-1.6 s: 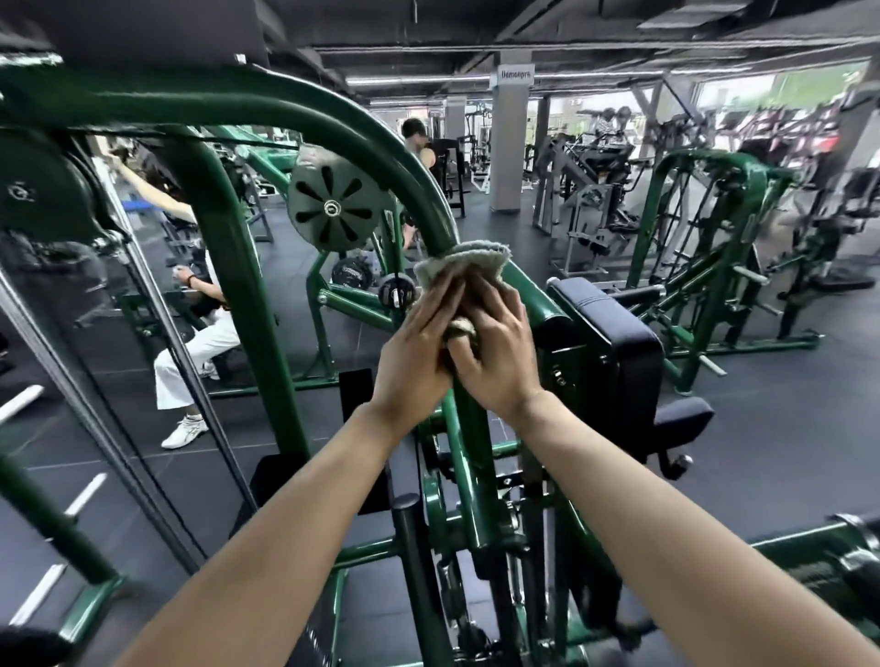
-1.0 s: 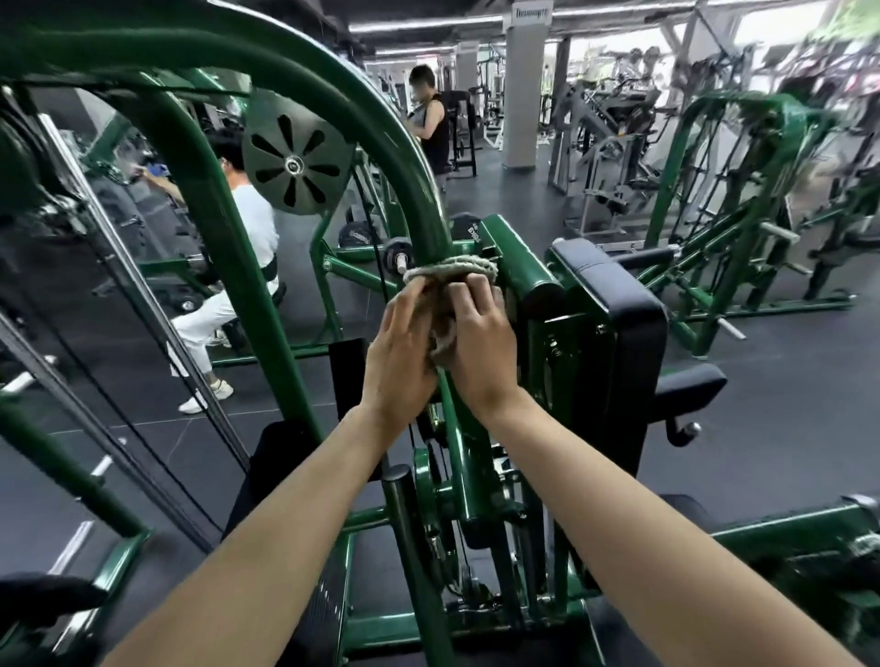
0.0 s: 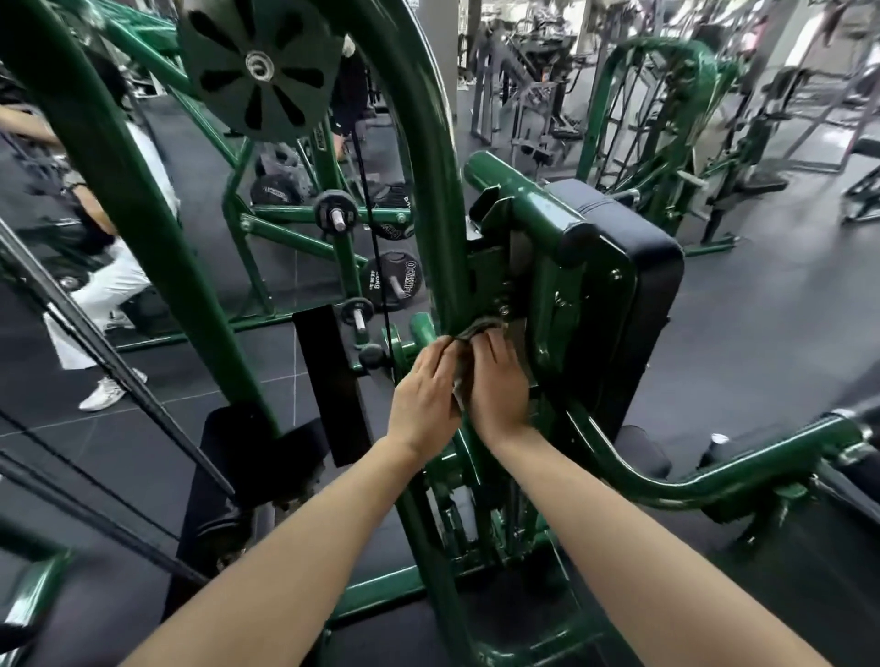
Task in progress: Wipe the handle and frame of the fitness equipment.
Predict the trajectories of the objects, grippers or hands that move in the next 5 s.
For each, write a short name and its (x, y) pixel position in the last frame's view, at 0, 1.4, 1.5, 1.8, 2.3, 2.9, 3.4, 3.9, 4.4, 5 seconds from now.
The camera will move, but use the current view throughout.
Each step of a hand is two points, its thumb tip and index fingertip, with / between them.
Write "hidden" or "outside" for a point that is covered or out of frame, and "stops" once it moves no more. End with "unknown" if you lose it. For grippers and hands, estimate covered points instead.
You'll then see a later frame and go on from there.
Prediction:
gray-green cleaning cloth: (470, 337) (478, 437) (472, 426) (468, 414) (461, 403) (482, 422) (635, 414) (608, 415) (628, 236) (599, 296)
left hand: (446, 402)/(454, 349) (470, 482)/(462, 485) (468, 467)/(464, 467) (455, 452)/(444, 464) (454, 431)/(453, 423) (474, 452)/(466, 459) (613, 443)/(614, 428) (588, 420)/(584, 407) (617, 417)/(598, 390) (609, 415)/(588, 417)
right hand: (470, 364)/(470, 343) (484, 481)/(469, 462) (476, 463)/(460, 442) (465, 448)/(454, 433) (459, 426)/(450, 421) (485, 444)/(471, 438) (642, 457)/(629, 431) (609, 444)/(591, 431) (638, 282)/(627, 261) (609, 343)/(599, 322)

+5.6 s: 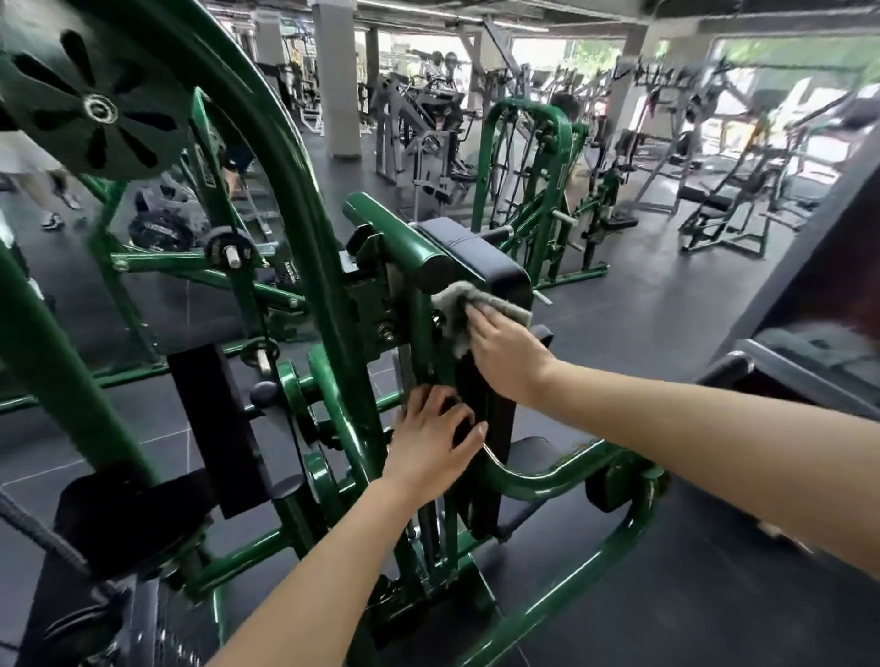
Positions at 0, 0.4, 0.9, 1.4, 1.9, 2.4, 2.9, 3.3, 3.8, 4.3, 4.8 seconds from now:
gray-green cleaning cloth: (467, 308) (472, 317) (475, 303) (466, 350) (458, 360) (452, 341) (448, 299) (449, 367) (450, 388) (449, 371) (381, 456)
left hand: (483, 424)/(469, 426) (480, 424)/(468, 424) (476, 425)/(468, 427) (476, 425)/(469, 424) (478, 425)/(475, 424) (480, 421)/(481, 421) (477, 424)/(481, 415) (476, 424)/(480, 414) (462, 439)/(453, 410) (411, 478)/(414, 459) (393, 448)/(399, 448)
right hand: (474, 350)/(462, 316) (482, 362)/(477, 335) (491, 343)/(480, 309) (500, 396)/(501, 376) (464, 393)/(471, 386) (460, 382)/(444, 352) (462, 354)/(445, 323) (456, 396)/(443, 377) (472, 404)/(459, 392) (467, 345)/(444, 344) (402, 503)/(384, 482)

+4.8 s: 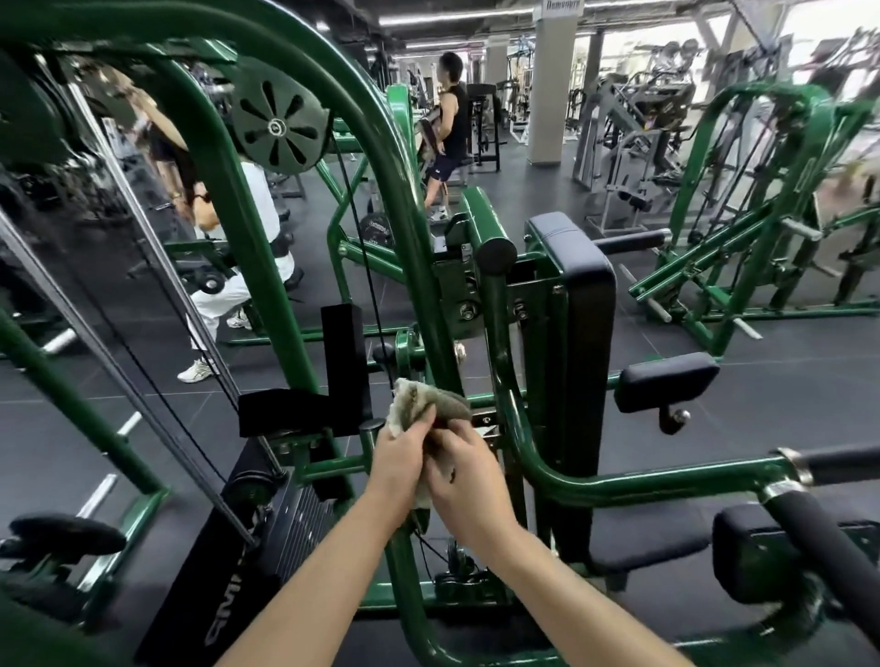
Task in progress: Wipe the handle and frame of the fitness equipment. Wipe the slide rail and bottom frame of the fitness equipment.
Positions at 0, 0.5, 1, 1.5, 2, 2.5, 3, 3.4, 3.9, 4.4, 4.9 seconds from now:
gray-green cleaning cloth: (422, 410) (446, 512) (542, 587) (534, 501) (525, 451) (500, 406) (500, 367) (495, 361) (489, 352) (490, 374) (492, 381)
left hand: (433, 406)/(444, 410) (453, 471)/(450, 473) (535, 604)/(530, 583) (523, 510)/(524, 489) (504, 458)/(493, 438) (481, 412)/(471, 402) (477, 403)/(474, 412) (484, 408)/(476, 413) (489, 418)/(479, 402) (505, 473)/(495, 443) (498, 461)/(489, 430)
right hand: (426, 452)/(419, 432) (470, 516)/(464, 503) (557, 576)/(557, 554) (556, 518)/(549, 501) (532, 457)/(544, 459) (515, 402)/(525, 414) (482, 402)/(484, 378) (490, 392)/(490, 367) (489, 379)/(486, 357) (502, 400)/(488, 377) (496, 410)/(493, 386)

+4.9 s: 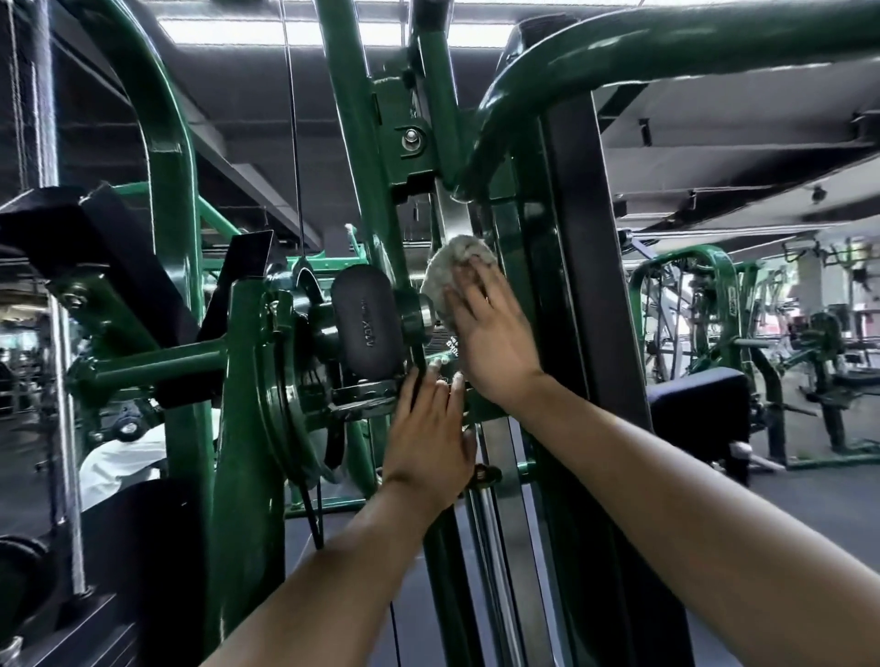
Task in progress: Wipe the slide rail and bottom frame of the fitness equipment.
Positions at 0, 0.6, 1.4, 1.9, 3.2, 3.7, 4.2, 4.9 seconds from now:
gray-green cleaning cloth: (454, 272) (465, 293) (482, 355) (465, 298) (503, 289) (503, 287) (500, 398) (478, 394)
left hand: (476, 418)/(457, 365) (475, 432)/(458, 379) (471, 431)/(461, 391) (475, 424)/(456, 396) (484, 422)/(465, 390) (487, 424)/(466, 386) (466, 442)/(451, 390) (438, 436)/(443, 410)
right hand: (465, 340)/(455, 283) (477, 360)/(471, 297) (508, 424)/(486, 372) (492, 350)/(474, 306) (502, 342)/(516, 295) (510, 345)/(516, 297) (505, 448)/(501, 409) (494, 432)/(483, 408)

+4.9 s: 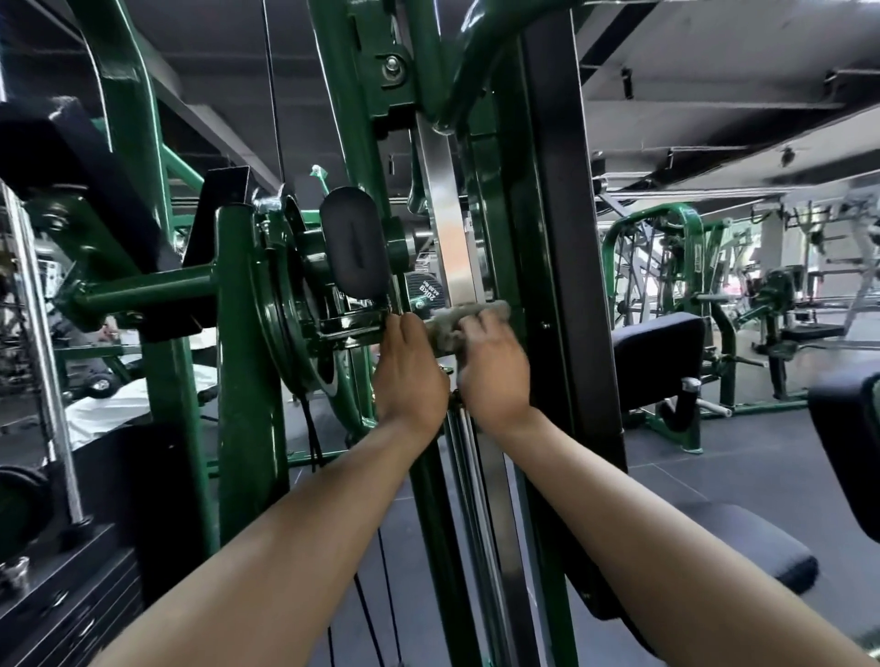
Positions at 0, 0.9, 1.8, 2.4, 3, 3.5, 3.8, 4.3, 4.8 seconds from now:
gray-green cleaning cloth: (458, 326) (511, 235) (499, 116) (496, 128) (530, 363) (543, 477) (525, 362) (545, 501) (544, 492)
left hand: (421, 363)/(425, 338) (498, 368)/(478, 302) (489, 342)/(476, 311) (485, 339)/(476, 314) (481, 369)/(472, 325) (501, 444)/(503, 399) (500, 446)/(497, 408) (478, 461)/(481, 439) (483, 463)/(483, 448)
right hand: (472, 360)/(462, 338) (514, 295)/(509, 256) (515, 146)/(491, 94) (519, 160)/(512, 122) (547, 390)/(535, 370) (565, 509)/(556, 486) (547, 401)/(543, 391) (572, 541)/(563, 522) (584, 533)/(577, 520)

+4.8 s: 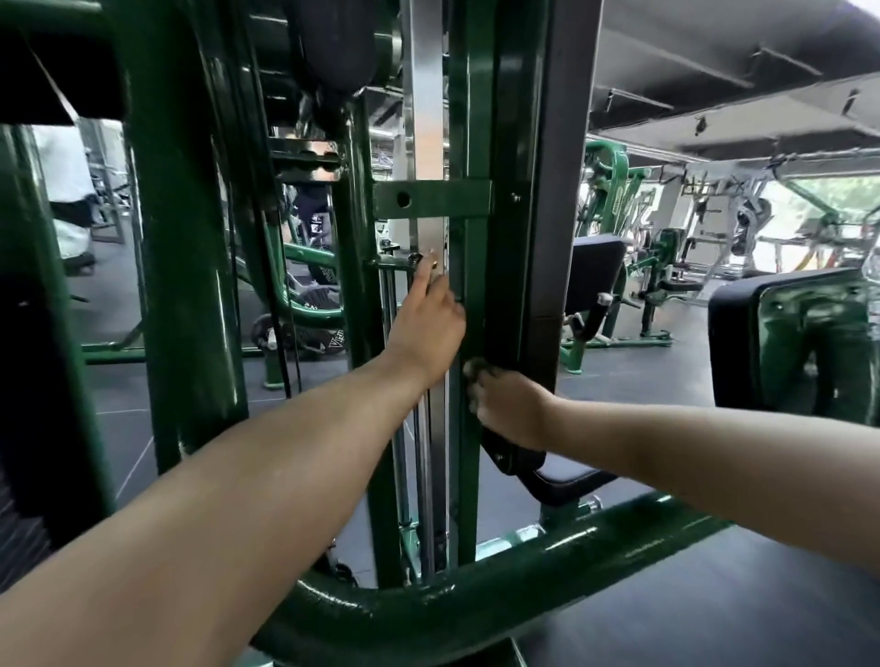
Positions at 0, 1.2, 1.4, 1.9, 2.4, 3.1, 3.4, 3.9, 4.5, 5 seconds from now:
gray-green cleaning cloth: (474, 371) (478, 282) (478, 209) (459, 363) (474, 297) (436, 205) (434, 280) (411, 190) (359, 184) (352, 231)
left hand: (428, 333)/(429, 320) (436, 282)/(435, 265) (432, 295)/(432, 275) (430, 284)/(433, 274) (438, 272)/(434, 271) (418, 278)/(417, 263) (414, 282)/(411, 253) (374, 232)/(364, 215) (320, 211)/(351, 209) (309, 235)/(345, 237)
right hand: (506, 406)/(501, 396) (491, 326)/(486, 312) (487, 262)/(480, 251) (499, 406)/(484, 395) (481, 337)/(473, 324) (452, 244)/(444, 208) (450, 317)/(436, 301) (432, 221)/(430, 178) (377, 236)/(356, 197) (363, 292)/(350, 275)

